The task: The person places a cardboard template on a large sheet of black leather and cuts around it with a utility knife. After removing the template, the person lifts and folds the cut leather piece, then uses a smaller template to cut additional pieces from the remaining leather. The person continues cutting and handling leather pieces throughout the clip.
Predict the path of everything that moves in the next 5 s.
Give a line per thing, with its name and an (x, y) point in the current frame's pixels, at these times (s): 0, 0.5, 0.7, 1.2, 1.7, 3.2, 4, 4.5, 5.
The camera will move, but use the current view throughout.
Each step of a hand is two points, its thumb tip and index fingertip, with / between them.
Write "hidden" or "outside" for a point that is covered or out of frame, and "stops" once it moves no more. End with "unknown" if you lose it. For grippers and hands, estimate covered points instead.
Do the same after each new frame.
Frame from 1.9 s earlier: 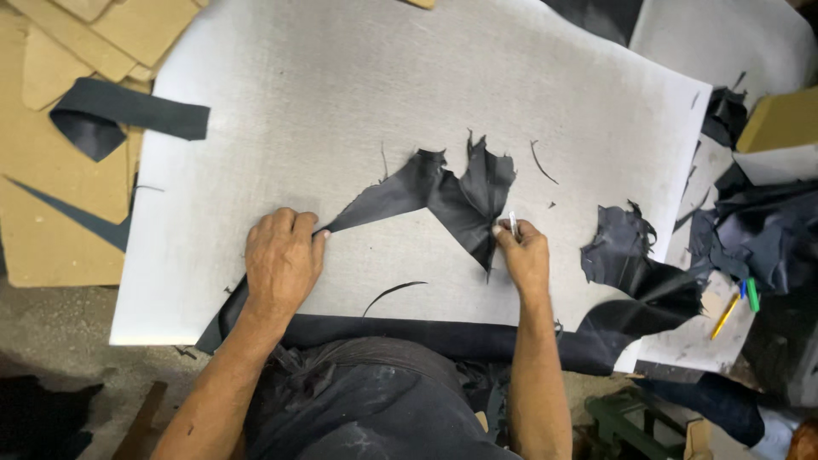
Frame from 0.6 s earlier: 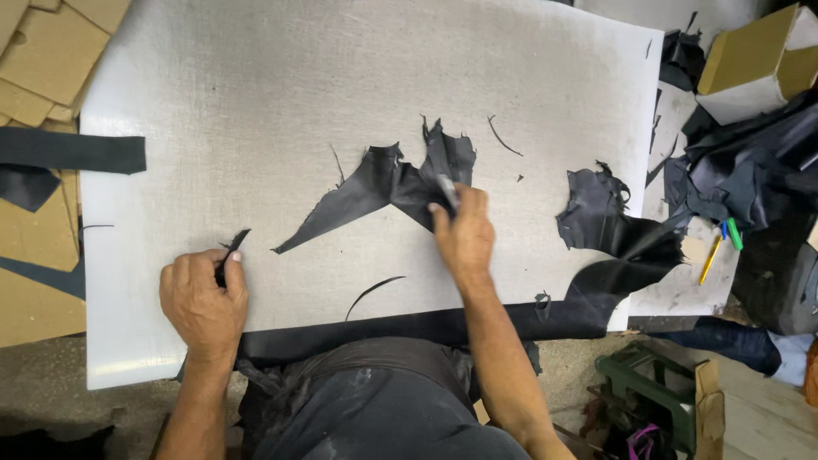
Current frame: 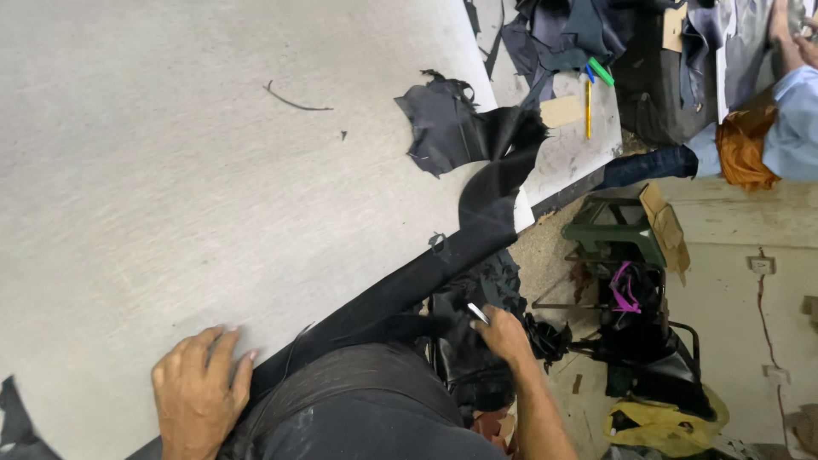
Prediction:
large black leather sheet: (390, 296) (390, 296) (390, 296) (369, 293) (351, 299) (337, 324) (326, 235) (288, 187) (280, 192)
silver utility knife: (478, 313) (428, 256) (474, 287) (464, 125) hidden (532, 204) hidden hidden hidden
thin curved leather sliver: (295, 341) (295, 341) (295, 341) (270, 328) hidden hidden hidden hidden hidden
left hand: (247, 352)/(227, 330) (237, 327)/(226, 334) (252, 338)/(236, 335) (273, 324)/(262, 333) (97, 423)/(101, 429) outside outside outside outside
right hand: (467, 319)/(479, 314) (434, 260)/(437, 243) (479, 285)/(475, 280) (463, 136)/(475, 122) (514, 118)/(531, 118) (516, 200)/(537, 198) (532, 45)/(548, 46) unknown

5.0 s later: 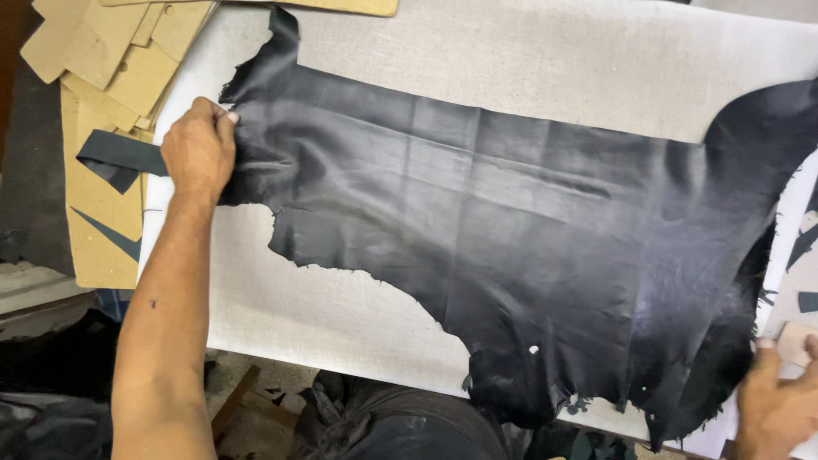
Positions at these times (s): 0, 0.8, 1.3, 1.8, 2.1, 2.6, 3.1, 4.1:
large black leather sheet: (492, 230) (478, 211) (469, 221) stops

